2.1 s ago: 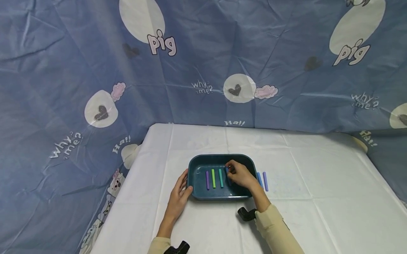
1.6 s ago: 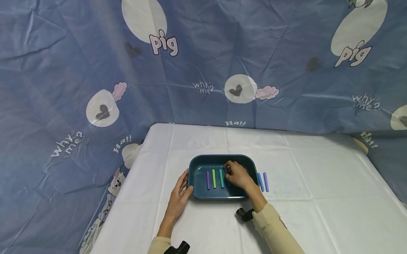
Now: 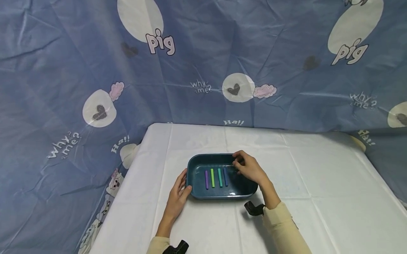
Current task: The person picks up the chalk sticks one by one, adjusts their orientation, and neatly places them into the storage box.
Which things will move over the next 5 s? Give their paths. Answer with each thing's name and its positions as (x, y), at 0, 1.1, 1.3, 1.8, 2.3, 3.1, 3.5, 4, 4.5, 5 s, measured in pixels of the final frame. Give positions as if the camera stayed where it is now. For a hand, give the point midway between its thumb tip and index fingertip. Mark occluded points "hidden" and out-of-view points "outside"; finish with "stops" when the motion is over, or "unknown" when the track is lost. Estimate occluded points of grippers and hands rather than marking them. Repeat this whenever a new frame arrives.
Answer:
right hand: (228, 159) (239, 157) (240, 156) (245, 156) (250, 157) (257, 164) (260, 167) (258, 171) stops

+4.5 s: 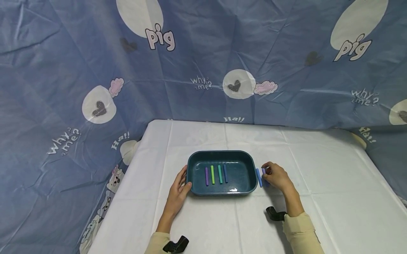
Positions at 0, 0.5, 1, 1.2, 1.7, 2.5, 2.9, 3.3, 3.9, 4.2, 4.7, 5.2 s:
lavender chalk stick: (265, 176) (264, 174) (265, 174) (265, 174) (266, 171) (263, 167) (261, 164) (258, 163) (254, 163) (252, 163) (247, 163) (244, 163)
right hand: (259, 171) (259, 169) (260, 169) (259, 169) (260, 165) (258, 160) (256, 158) (253, 156) (248, 156) (246, 156) (242, 157) (238, 157)

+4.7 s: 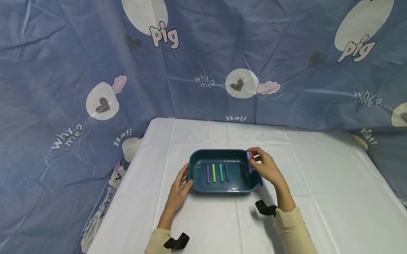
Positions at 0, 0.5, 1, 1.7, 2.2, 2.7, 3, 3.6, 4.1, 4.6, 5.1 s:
lavender chalk stick: (249, 162) (246, 162) (241, 164) (237, 165) (233, 168) (232, 170) stops
right hand: (244, 156) (240, 156) (235, 157) (231, 158) (227, 162) (226, 163) (227, 164) (227, 165) (227, 161) (232, 159) (239, 157)

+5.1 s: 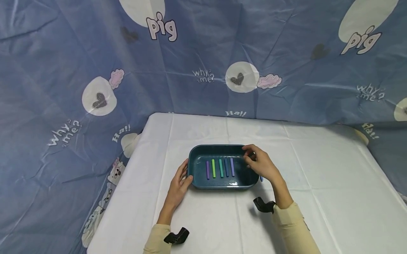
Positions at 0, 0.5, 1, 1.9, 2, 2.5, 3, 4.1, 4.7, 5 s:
light blue chalk stick: (261, 179) (261, 179) (261, 179) (261, 179) (261, 179) (261, 179) (262, 171) (264, 167) (264, 161) (263, 159)
right hand: (239, 153) (244, 153) (249, 154) (256, 157) (257, 158) (256, 161) (254, 165) (257, 161) (258, 154) (257, 152)

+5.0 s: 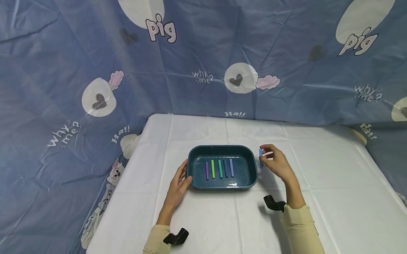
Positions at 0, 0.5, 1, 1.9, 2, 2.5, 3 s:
light blue chalk stick: (261, 159) (258, 158) (254, 157) (244, 160) (244, 160) (241, 162) (239, 164)
right hand: (256, 152) (253, 152) (248, 151) (238, 154) (237, 154) (235, 156) (233, 159)

